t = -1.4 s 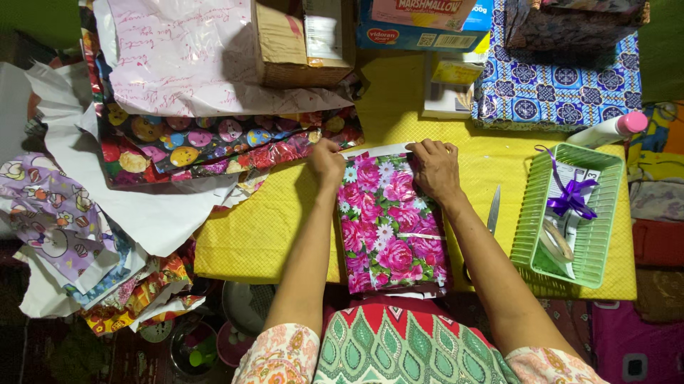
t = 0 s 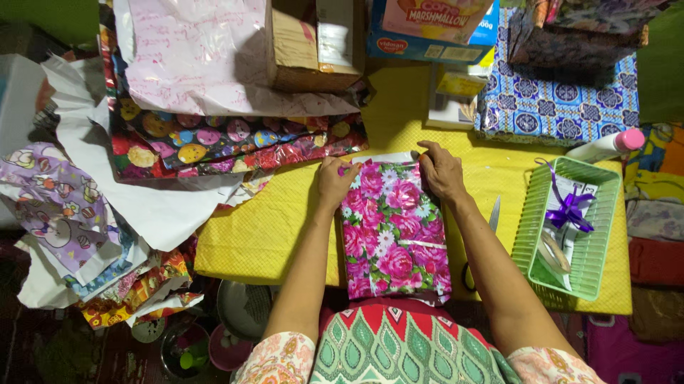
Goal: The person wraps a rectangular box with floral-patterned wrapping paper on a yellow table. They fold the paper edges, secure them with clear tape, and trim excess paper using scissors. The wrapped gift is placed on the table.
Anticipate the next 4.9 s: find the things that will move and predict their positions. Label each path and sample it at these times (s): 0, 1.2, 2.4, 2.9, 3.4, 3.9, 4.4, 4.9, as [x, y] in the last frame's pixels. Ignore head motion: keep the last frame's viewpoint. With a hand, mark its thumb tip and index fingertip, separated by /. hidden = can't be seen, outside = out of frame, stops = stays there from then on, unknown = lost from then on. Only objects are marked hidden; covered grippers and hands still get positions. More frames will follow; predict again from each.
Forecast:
box wrapped in pink floral paper: [394, 229] [393, 232] [393, 234] [393, 234] [396, 232] [395, 233] [387, 229] [355, 202]
left hand: [359, 168]/[350, 170] [358, 177]/[355, 171] [365, 178]/[361, 159] [373, 177]/[379, 164] [383, 170]/[384, 165] [378, 174]/[376, 164] [379, 179]/[359, 150] [420, 221]/[414, 165]
right hand: [419, 156]/[420, 145] [420, 173]/[425, 164] [422, 178]/[415, 153] [418, 177]/[412, 170] [419, 171]/[416, 167] [439, 205]/[448, 199] [427, 238]/[428, 240] [435, 247]/[431, 242]

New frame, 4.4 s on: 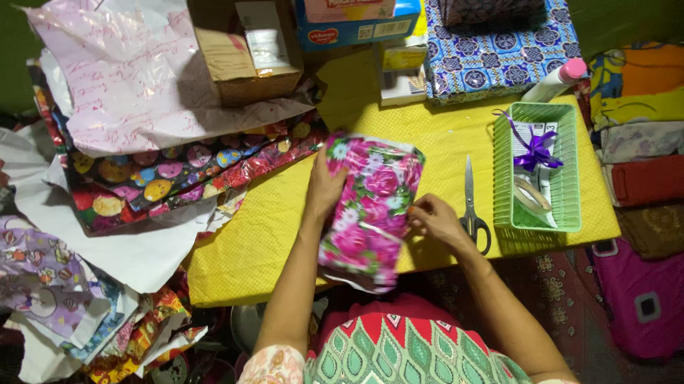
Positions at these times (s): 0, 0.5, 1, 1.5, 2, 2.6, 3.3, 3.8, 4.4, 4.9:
box wrapped in pink floral paper: [369, 211] [334, 192] [331, 193] [329, 193] [326, 195] [329, 195] [317, 198] [319, 195] [317, 196] [317, 201]
left hand: [347, 165]/[323, 142] [396, 195]/[377, 143] [401, 222]/[390, 170] [399, 221]/[385, 169] [399, 223]/[382, 165] [393, 213]/[375, 160] [361, 156]/[359, 136] [360, 158]/[367, 146] [360, 158]/[364, 151] [361, 158]/[364, 154]
right hand: [409, 210]/[411, 212] [418, 217]/[414, 212] [399, 208]/[414, 200] [403, 190]/[412, 181] [391, 181]/[395, 181] [386, 172]/[380, 157] [367, 180]/[382, 146] [371, 181]/[378, 139] [383, 226]/[399, 196] [383, 230]/[393, 208]

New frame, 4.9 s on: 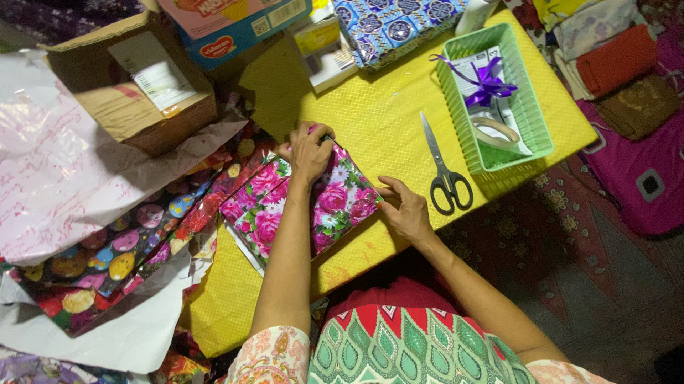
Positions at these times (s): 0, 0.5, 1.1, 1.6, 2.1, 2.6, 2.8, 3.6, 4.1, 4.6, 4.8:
box wrapped in pink floral paper: [301, 203] [312, 200] [321, 197] stops
roll of clear tape: [495, 132] [495, 132] [512, 123] [510, 129] [513, 128] [514, 127] [515, 124] [537, 110] [538, 124] [542, 102] [553, 82]
left hand: [330, 142]/[332, 137] [351, 143]/[353, 139] [464, 128]/[463, 124] [466, 132]/[464, 134] [478, 135]/[473, 141] [483, 133]/[476, 142] [489, 128]/[484, 139] [491, 137]/[486, 138] [471, 151]/[473, 156] [478, 144]/[481, 146] [484, 131]/[486, 135]
right hand: [380, 204]/[381, 179] [396, 204]/[397, 177] [513, 140]/[523, 116] [516, 143]/[516, 130] [516, 143]/[517, 128] [511, 134]/[510, 124] [509, 135]/[510, 126] [535, 132]/[539, 123] [537, 130]/[537, 125] [539, 111]/[537, 107] [550, 94]/[551, 89]

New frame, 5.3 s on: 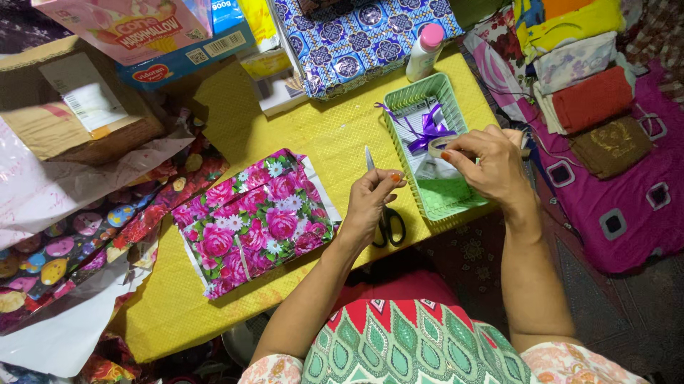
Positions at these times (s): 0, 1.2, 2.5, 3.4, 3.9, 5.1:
roll of clear tape: [449, 148] [443, 195] [422, 169] stops
black-handled scissors: [385, 213] [385, 213] [386, 229] [428, 250] [420, 244] [375, 181]
piece of clear tape: hidden hidden [397, 205] [390, 202] [384, 200] [320, 205]
left hand: [394, 175]/[400, 178] [391, 203]/[391, 209] [387, 208]/[392, 208] [385, 205]/[386, 206] [381, 204]/[382, 205] [309, 210]/[310, 208]
right hand: [445, 157]/[450, 154] [428, 193]/[431, 181] [387, 256]/[400, 227] [428, 267]/[425, 246] [415, 259]/[419, 239] [330, 204]/[329, 203]

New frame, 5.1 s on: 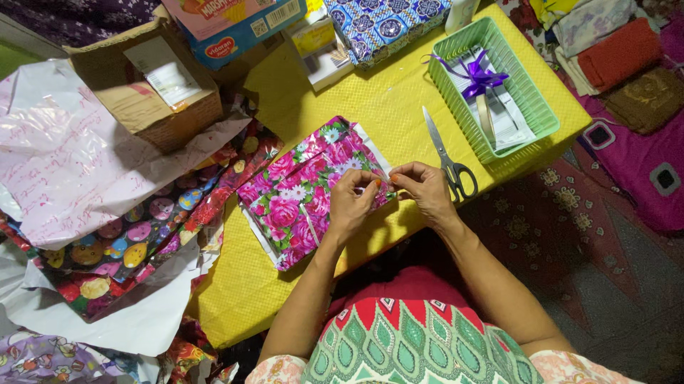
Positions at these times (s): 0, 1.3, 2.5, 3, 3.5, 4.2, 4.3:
box wrapped in pink floral paper: [314, 193] [316, 204] [323, 218] stops
piece of clear tape: [386, 178] [376, 128] [370, 130] [388, 133] [380, 157] [373, 165] [373, 165]
left hand: [377, 183]/[377, 181] [355, 149]/[344, 131] [345, 183]/[334, 164] [364, 160]/[368, 127] [366, 166]/[368, 148] stops
right hand: [396, 177]/[393, 176] [381, 123]/[377, 124] [371, 125]/[373, 127] [392, 130]/[389, 132] [385, 146]/[383, 147] [373, 159]/[374, 158] [371, 160]/[373, 158]

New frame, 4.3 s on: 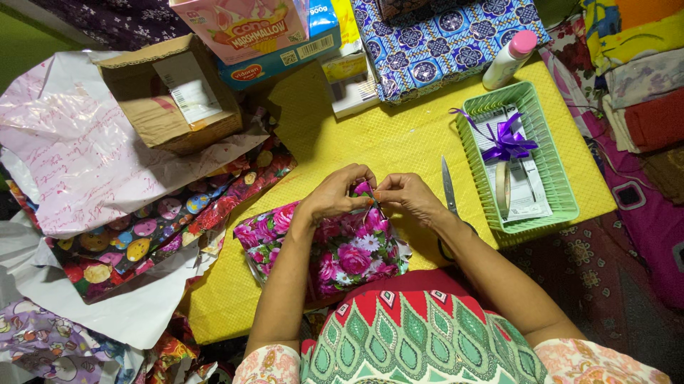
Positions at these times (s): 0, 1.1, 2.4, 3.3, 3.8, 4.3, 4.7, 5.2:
box wrapped in pink floral paper: [323, 243] [323, 242] [325, 232] [381, 182] [377, 188] [366, 205] [364, 214] [364, 217]
left hand: [370, 205]/[372, 184] [370, 205]/[370, 184] [360, 194]/[365, 166] [350, 156]/[336, 121] [361, 158]/[342, 139] [371, 150]/[383, 125] [382, 161]/[392, 141] [377, 177]/[369, 133]
right hand: [377, 197]/[379, 195] [384, 190]/[383, 185] [402, 202]/[374, 199] [424, 155]/[453, 81] [416, 165]/[437, 107] [406, 175]/[404, 142] [400, 174]/[407, 130] [401, 174]/[401, 146]

